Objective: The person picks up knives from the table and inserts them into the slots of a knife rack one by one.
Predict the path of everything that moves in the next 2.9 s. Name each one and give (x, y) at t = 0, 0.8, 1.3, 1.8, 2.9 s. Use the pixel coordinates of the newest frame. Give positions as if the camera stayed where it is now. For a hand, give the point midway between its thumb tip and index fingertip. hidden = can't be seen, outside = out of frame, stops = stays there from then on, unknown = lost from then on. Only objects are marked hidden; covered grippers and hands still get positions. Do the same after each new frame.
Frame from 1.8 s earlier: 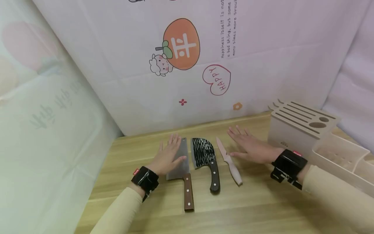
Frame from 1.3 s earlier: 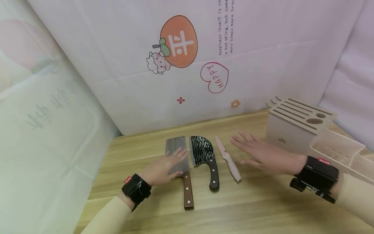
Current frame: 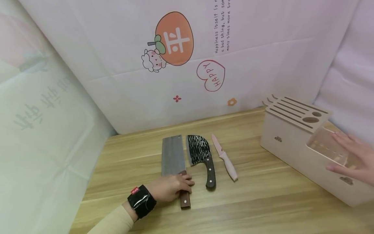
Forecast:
steel cleaver with brown wooden handle: (176, 164) (175, 157) (172, 148) (202, 123) (292, 62)
left hand: (190, 191) (187, 181) (178, 150) (202, 112) (289, 18)

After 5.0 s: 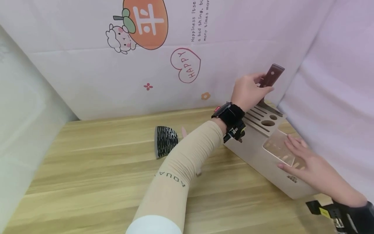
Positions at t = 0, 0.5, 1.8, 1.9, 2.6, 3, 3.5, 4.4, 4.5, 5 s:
black patterned cleaver with dark handle: (167, 143) (167, 143) (172, 151) (172, 151) (170, 151) (169, 148) (169, 135) (207, 104) (211, 99) (243, 83)
left hand: (275, 82) (266, 84) (184, 177) (183, 178) (190, 177) (188, 175) (183, 154) (208, 78) (217, 68) (240, 39)

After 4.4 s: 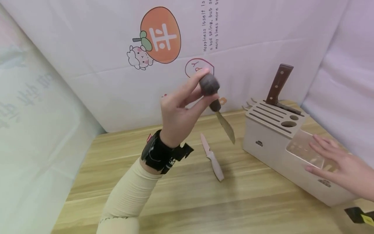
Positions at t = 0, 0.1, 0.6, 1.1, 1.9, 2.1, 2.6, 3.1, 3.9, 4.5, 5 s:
black patterned cleaver with dark handle: (219, 110) (223, 105) (253, 88) (254, 92) (262, 110) (263, 115) (257, 109) (258, 108) (272, 111) stops
left hand: (217, 87) (226, 77) (245, 48) (248, 52) (266, 79) (267, 88) (266, 100) (264, 102) (238, 144) (225, 173) (223, 173)

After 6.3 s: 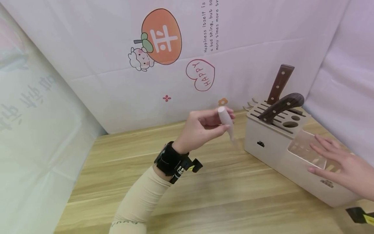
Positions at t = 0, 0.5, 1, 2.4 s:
small pale pink knife: (230, 129) hidden (275, 102) (267, 120)
left hand: (235, 122) (265, 94) (287, 99) (296, 113)

